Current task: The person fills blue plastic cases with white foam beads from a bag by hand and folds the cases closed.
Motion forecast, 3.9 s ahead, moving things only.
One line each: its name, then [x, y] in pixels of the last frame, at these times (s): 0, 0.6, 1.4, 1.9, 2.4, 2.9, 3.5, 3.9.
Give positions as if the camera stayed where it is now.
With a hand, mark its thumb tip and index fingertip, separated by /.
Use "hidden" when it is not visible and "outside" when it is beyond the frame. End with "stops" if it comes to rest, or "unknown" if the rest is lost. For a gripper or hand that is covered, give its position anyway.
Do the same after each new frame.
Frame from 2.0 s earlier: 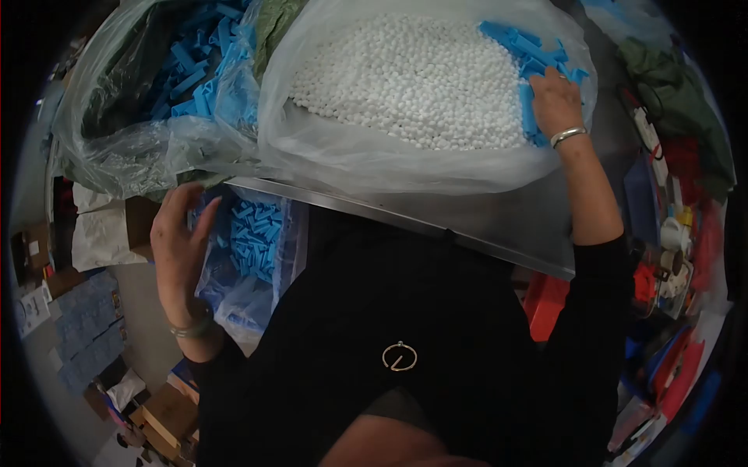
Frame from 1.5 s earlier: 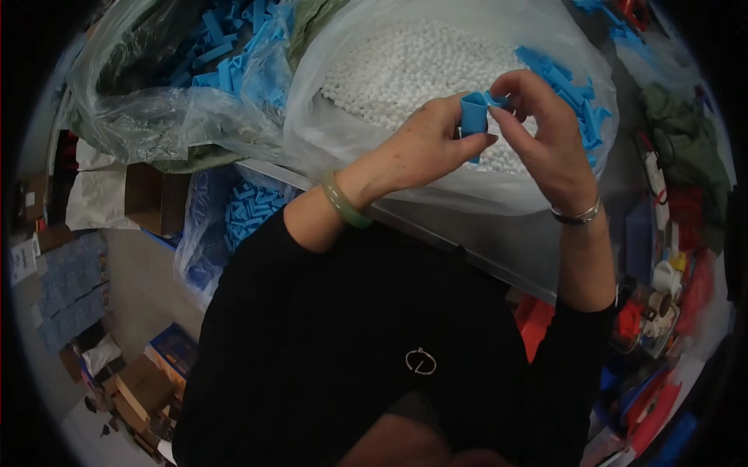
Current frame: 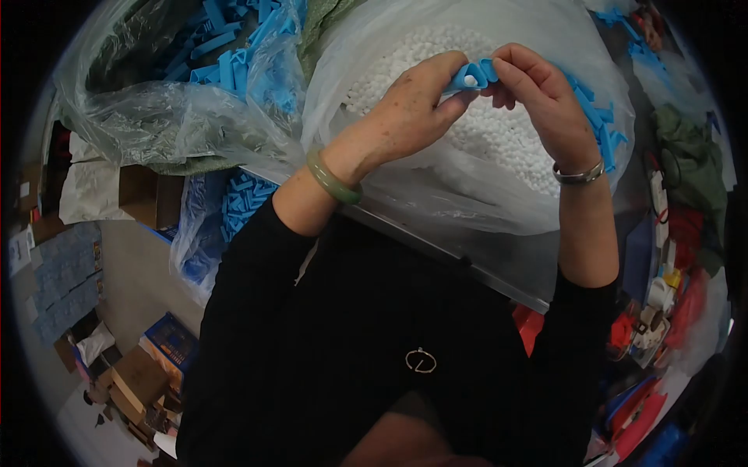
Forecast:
blue plastic case: [465, 79] [486, 144] hidden hidden hidden hidden hidden hidden
blue plastic case: [599, 206] [599, 206] [573, 163] [559, 143] [502, 106] [438, 77] [480, 107] [471, 135]
left hand: [470, 101]/[465, 82] [468, 139]/[473, 117] [262, 185]/[251, 164] [363, 154]/[361, 134] [388, 136]/[383, 128] [409, 113]/[405, 99] [482, 127]/[473, 113] [466, 138]/[459, 121]
right hand: [498, 67]/[483, 72] [476, 161]/[490, 103] [564, 192]/[563, 191] [555, 146]/[562, 132] [552, 141]/[562, 136] [428, 52]/[436, 61] [497, 107]/[496, 85] [472, 157]/[487, 107]

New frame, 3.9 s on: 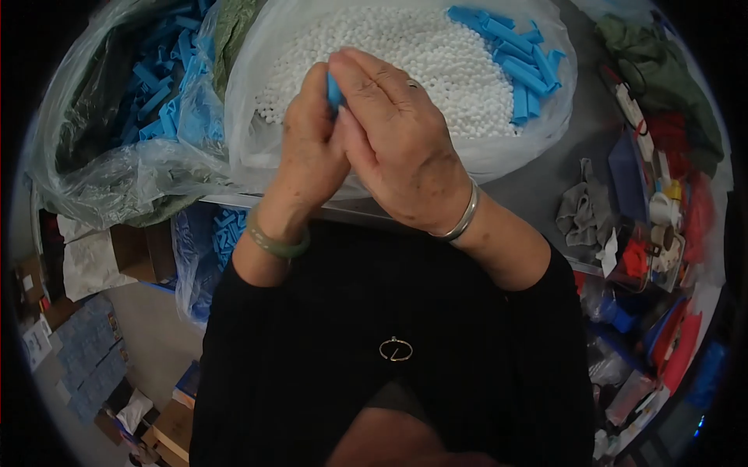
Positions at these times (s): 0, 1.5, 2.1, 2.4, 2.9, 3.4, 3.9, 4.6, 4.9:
blue plastic case: hidden hidden hidden [336, 46] [354, 57] [374, 70] [274, 123] hidden hidden
blue plastic case: hidden [450, 42] [450, 42] [450, 42] [450, 42] [450, 42] [450, 42] [358, 60] [316, 74]
left hand: [360, 101]/[347, 88] [220, 163]/[213, 151] [245, 126]/[240, 118] [317, 80]/[305, 55] [324, 91]/[320, 70] [390, 95]/[392, 74] [289, 136]/[273, 113] [200, 195]/[188, 179] [208, 166]/[200, 152]
right hand: [354, 113]/[336, 61] [369, 16]/[373, 17] [324, 35]/[329, 35] [345, 4]/[346, 21] [405, 76]/[411, 75] [387, 46]/[379, 36] [316, 128]/[296, 79] [440, 33]/[447, 33] [323, 62]/[333, 71]

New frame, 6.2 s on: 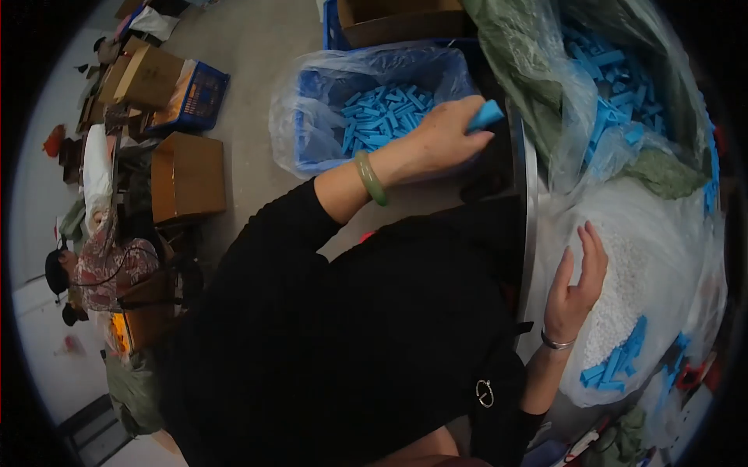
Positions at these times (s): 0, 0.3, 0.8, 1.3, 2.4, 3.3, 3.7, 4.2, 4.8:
left hand: [491, 137]/[487, 117] [406, 138]/[399, 109] [250, 133]/[250, 134] [225, 144]/[228, 144] [180, 187]/[187, 183] [233, 199]/[237, 202] [232, 203]/[229, 198] [294, 207]/[299, 208] [332, 220]/[331, 224]
right hand: [568, 256]/[588, 224] [518, 249]/[545, 221] [524, 239]/[547, 215] [522, 238]/[545, 219] [522, 232]/[544, 215] stops

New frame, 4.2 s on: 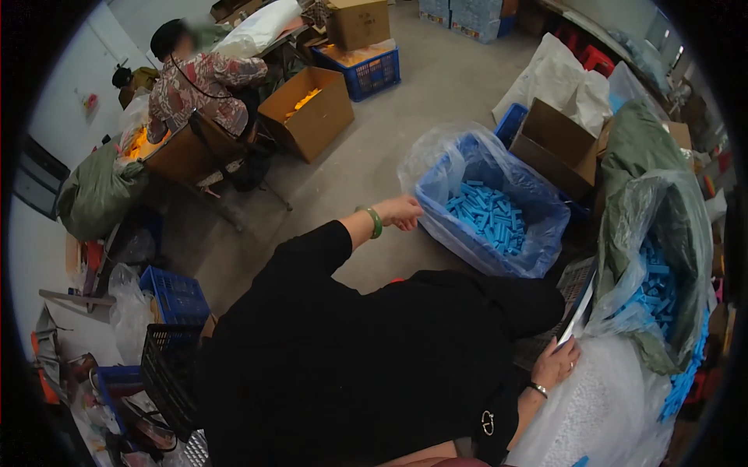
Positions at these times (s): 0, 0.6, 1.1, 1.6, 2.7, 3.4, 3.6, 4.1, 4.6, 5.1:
clear plastic bag of white foam beads: [594, 411] [594, 411] [594, 411] [594, 411] [594, 411] [570, 434] [579, 437] [588, 436] [575, 433] [583, 435]
left hand: [421, 208]/[419, 212] [428, 242]/[422, 244] [403, 198]/[399, 197] [419, 229]/[416, 229] [568, 375]/[587, 383] [585, 354]/[588, 361] [603, 368]/[606, 373] [621, 379]/[625, 385] [568, 376]/[577, 386] [584, 402]/[597, 410]
right hand: [557, 339]/[574, 336] [556, 338]/[573, 336] [556, 339]/[573, 336] [556, 339]/[573, 336] [536, 430]/[567, 439] [515, 457]/[523, 456] [527, 466]/[535, 464] outside [522, 451]/[531, 455] [506, 435]/[530, 443]

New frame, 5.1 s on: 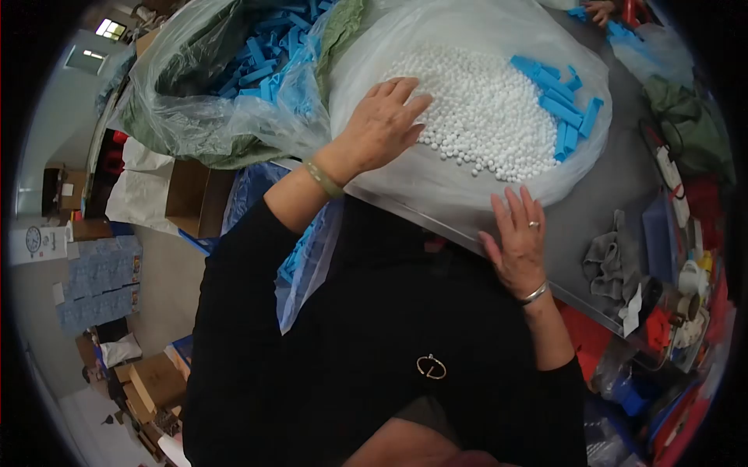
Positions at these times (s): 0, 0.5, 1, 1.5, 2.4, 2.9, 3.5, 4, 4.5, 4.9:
left hand: [422, 128]/[429, 101] [412, 31]/outside [386, 22]/[386, 17] [513, 56]/outside unknown
right hand: [487, 233]/[496, 197] [487, 234]/[494, 200] [487, 234]/[495, 204] [485, 232]/[496, 205] [487, 235]/[497, 208] [487, 233]/[497, 207] [484, 230]/[496, 203] [488, 234]/[497, 208] [556, 150]/[566, 124] [553, 92]/[559, 87]

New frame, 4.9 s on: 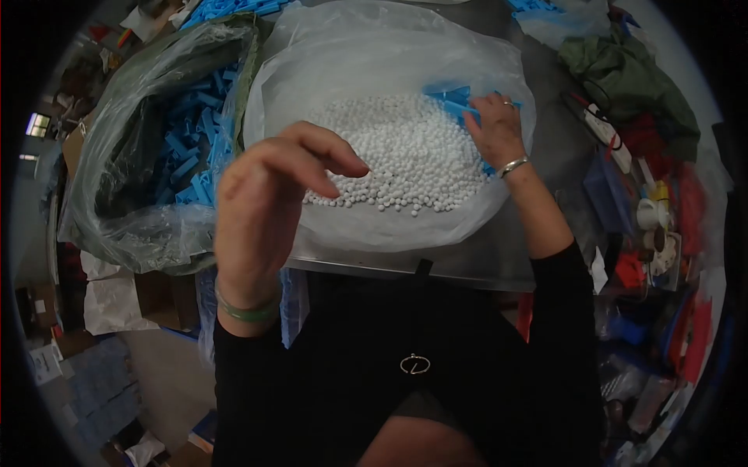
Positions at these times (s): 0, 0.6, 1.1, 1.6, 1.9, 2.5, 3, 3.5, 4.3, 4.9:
blue plastic case: hidden hidden hidden [357, 152] [367, 160] [362, 169] [303, 200] hidden hidden hidden
blue plastic case: [513, 122] [513, 122] [513, 122] [513, 122] [513, 122] [513, 122] [513, 122] [512, 119] [451, 129] [372, 148]
left hand: [232, 176]/[335, 190] [318, 157]/[329, 163] [306, 148]/[318, 154] [368, 161]/[361, 131] [379, 172]/[378, 159] [384, 172]/[381, 154] [324, 201]/[321, 192] [206, 292]/[197, 287] [255, 207]/[258, 206] [382, 161]/[378, 142]
right hand: [469, 112]/[474, 106] [436, 132]/[443, 129] [358, 127]/[365, 132] [367, 132]/[371, 147] [374, 144]/[373, 129] [376, 182]/[364, 140] [400, 153]/[401, 114] [510, 92]/[524, 101] [363, 128]/[366, 132] [376, 133]/[377, 138]

